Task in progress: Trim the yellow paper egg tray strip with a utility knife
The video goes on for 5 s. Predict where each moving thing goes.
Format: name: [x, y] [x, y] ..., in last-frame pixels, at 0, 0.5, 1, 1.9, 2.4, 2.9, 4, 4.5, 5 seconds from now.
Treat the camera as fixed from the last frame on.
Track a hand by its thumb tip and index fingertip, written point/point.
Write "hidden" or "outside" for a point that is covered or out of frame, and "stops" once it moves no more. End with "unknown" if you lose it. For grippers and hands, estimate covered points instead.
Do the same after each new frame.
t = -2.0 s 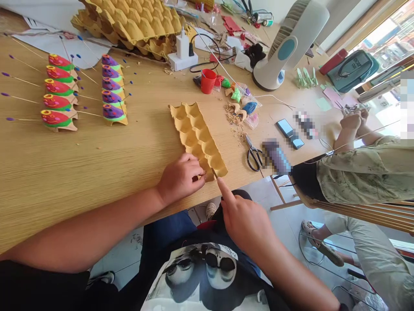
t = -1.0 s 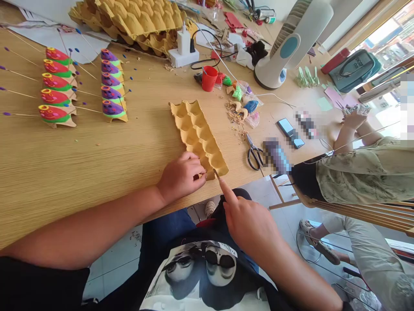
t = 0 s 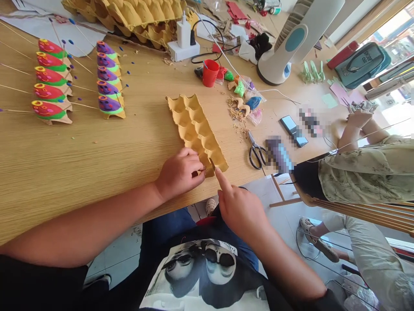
utility knife: [217, 174] [222, 182] [218, 174] [223, 184] [219, 177] [219, 176] [221, 181] [224, 188] [224, 187]
right hand: [225, 197]/[220, 173] [225, 200]/[220, 175] [225, 199]/[221, 175] [226, 203]/[221, 178] [225, 201]/[220, 177] [224, 202]/[220, 177] [227, 203]/[221, 178] [228, 211]/[224, 187] [228, 208]/[224, 185]

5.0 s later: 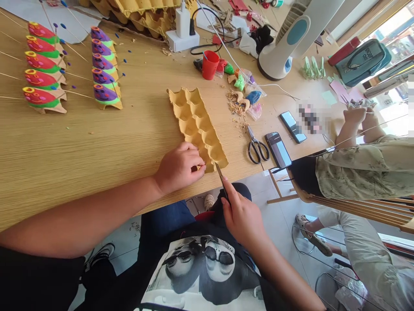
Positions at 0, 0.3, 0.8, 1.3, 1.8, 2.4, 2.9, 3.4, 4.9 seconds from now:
utility knife: [223, 180] [221, 179] [219, 173] [218, 168] [221, 175] [217, 168] [221, 174] [217, 167] [219, 173]
right hand: [226, 200]/[223, 178] [225, 197]/[221, 175] [224, 196]/[219, 170] [225, 192]/[220, 168] [226, 193]/[220, 168] [225, 189]/[219, 166] [226, 192]/[219, 167] [224, 188]/[219, 165] [225, 194]/[220, 170]

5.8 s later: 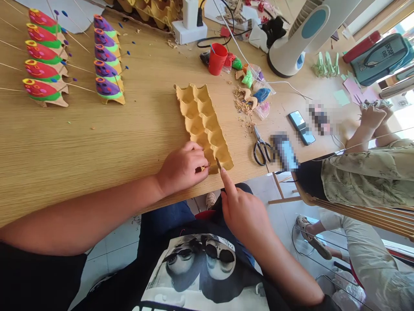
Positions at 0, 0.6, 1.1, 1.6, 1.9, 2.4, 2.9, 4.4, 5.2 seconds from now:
utility knife: [223, 173] [224, 177] [232, 183] [226, 182] [225, 180] [223, 177] [225, 183] [224, 178] [228, 176]
right hand: [226, 197]/[223, 171] [226, 196]/[223, 172] [237, 207]/[234, 180] [229, 202]/[225, 176] [228, 200]/[224, 175] [228, 201]/[224, 176] [230, 204]/[226, 181] [231, 202]/[225, 176] [239, 188]/[225, 168]

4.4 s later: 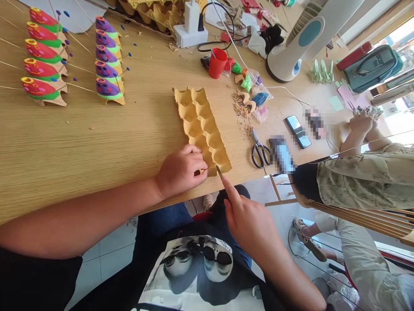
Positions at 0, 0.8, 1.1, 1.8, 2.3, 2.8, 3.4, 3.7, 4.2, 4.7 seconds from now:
utility knife: [223, 180] [227, 178] [226, 177] [226, 179] [227, 179] [227, 178] [226, 180] [228, 195] [231, 183] [226, 183]
right hand: [230, 203]/[224, 177] [237, 190]/[224, 170] [236, 189]/[224, 172] [237, 188]/[224, 174] [237, 191]/[226, 172] [240, 195]/[227, 170] [239, 195]/[227, 172] [242, 206]/[228, 187] [244, 200]/[231, 173] [236, 202]/[228, 176]

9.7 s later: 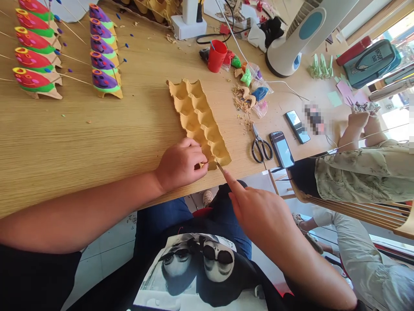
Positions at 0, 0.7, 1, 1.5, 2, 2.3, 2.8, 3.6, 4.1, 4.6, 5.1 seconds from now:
yellow egg tray strip: [199, 124] [199, 124] [199, 124] [199, 124] [201, 126] [201, 125] [201, 128] [203, 132] stops
utility knife: [225, 175] [226, 175] [225, 173] [225, 173] [236, 182] [231, 179] [229, 171] [225, 171] stops
left hand: [207, 162]/[204, 165] [206, 162]/[204, 165] [206, 162]/[203, 165] [207, 162]/[204, 166] [207, 163]/[204, 167] [208, 165]/[204, 166] [201, 150]/[201, 148] [202, 154]/[201, 157] [206, 154]/[202, 155] stops
right hand: [239, 197]/[228, 171] [241, 194]/[227, 168] [243, 195]/[226, 168] [238, 195]/[226, 168] [243, 200]/[234, 173] [234, 194]/[231, 169] [231, 186]/[230, 162] [228, 187]/[225, 164] stops

